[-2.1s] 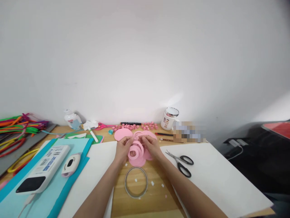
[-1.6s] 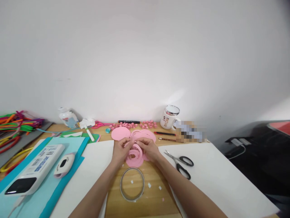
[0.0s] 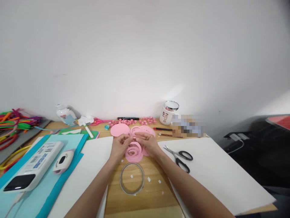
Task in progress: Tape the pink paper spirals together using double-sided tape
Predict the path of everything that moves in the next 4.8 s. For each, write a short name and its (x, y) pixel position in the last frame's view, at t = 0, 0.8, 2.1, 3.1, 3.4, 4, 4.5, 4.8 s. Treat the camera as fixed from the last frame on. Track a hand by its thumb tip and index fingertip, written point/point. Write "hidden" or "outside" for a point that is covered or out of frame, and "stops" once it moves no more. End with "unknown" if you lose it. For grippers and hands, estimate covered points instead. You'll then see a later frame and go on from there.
right hand: (137, 140)/(135, 134) (137, 140)/(136, 134) (137, 139)/(136, 136) (136, 141)/(138, 139) (136, 141)/(136, 138) (137, 140)/(137, 135) (137, 140)/(137, 138) (136, 140)/(136, 137)

